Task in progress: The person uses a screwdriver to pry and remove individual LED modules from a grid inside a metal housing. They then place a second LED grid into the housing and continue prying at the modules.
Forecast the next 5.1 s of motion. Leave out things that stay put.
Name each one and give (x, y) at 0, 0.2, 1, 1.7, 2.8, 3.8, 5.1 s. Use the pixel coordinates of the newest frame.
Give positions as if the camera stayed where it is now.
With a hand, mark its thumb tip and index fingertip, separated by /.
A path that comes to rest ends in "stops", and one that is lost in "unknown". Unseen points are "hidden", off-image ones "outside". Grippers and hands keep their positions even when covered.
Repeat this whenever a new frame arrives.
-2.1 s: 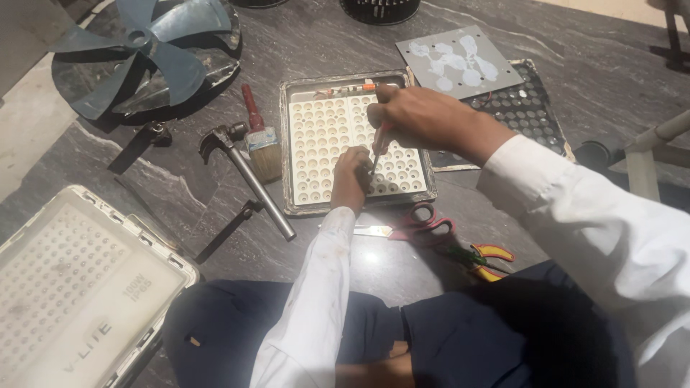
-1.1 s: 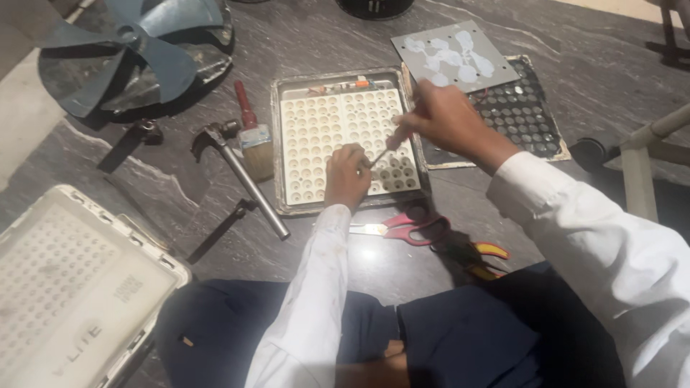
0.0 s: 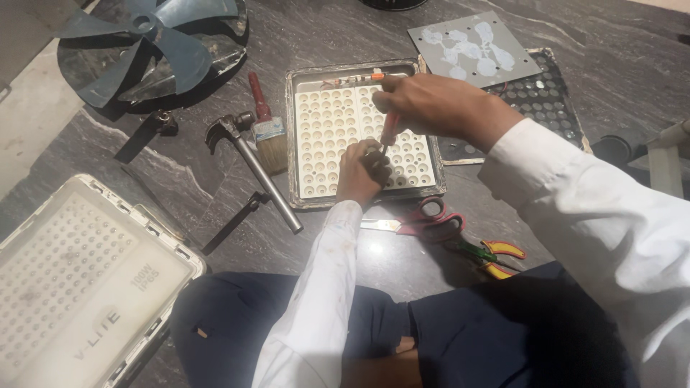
red-handled screwdriver: (388, 134) (399, 132) (412, 133) (479, 116) (447, 125) (446, 122) (437, 122)
left hand: (386, 168)/(385, 163) (387, 168)/(383, 160) (390, 163)/(387, 158) (426, 166)/(407, 141) (414, 168)/(417, 153) (410, 160)/(411, 157) (369, 137)/(372, 130)
right hand: (392, 116)/(398, 111) (411, 121)/(411, 117) (413, 109)/(438, 103) (485, 88)/(502, 85) (454, 96)/(468, 92) (451, 89)/(468, 85) (464, 101)/(463, 120)

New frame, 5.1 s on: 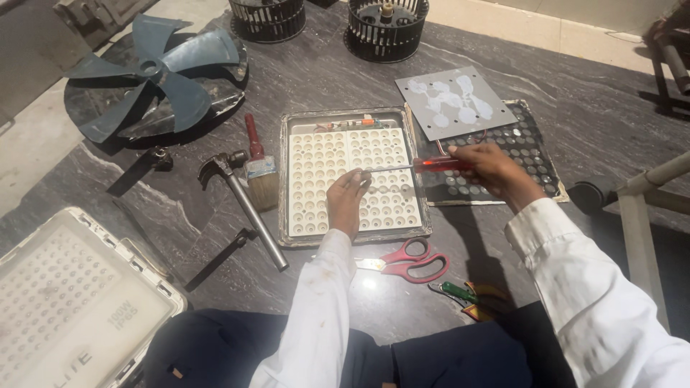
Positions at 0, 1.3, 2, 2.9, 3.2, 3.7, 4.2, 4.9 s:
red-handled screwdriver: (422, 165) (447, 169) (441, 172) (416, 179) (416, 178) (408, 171) stops
left hand: (357, 176)/(361, 170) (390, 197)/(390, 194) (401, 207)/(405, 202) (386, 216)/(398, 208) (390, 219)/(397, 209) (397, 216)/(397, 199) (403, 216)/(396, 193) (401, 215)/(402, 196)
right hand: (445, 146)/(445, 163) (475, 155)/(473, 152) (455, 157)/(460, 151) (417, 165)/(429, 159) (414, 163)/(426, 150) (406, 177)/(399, 153) (408, 161)/(412, 147) (403, 168)/(403, 152)

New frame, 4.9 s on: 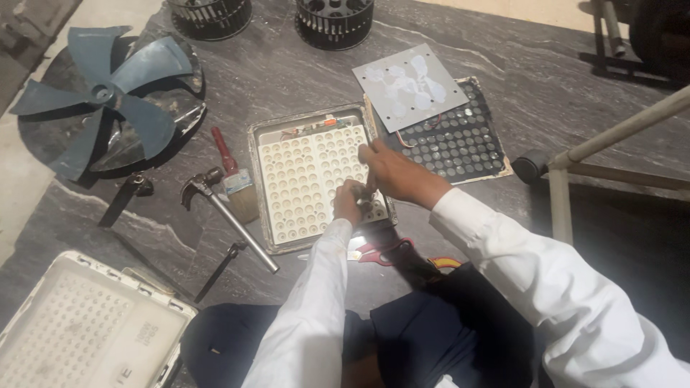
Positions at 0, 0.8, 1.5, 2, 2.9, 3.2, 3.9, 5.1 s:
right hand: (365, 175)/(364, 161) (376, 190)/(375, 171) (376, 171)/(373, 165) (380, 183)/(394, 171) (375, 193)/(376, 166) (381, 182)/(378, 179) (376, 175)/(389, 164) (377, 187)/(389, 176)

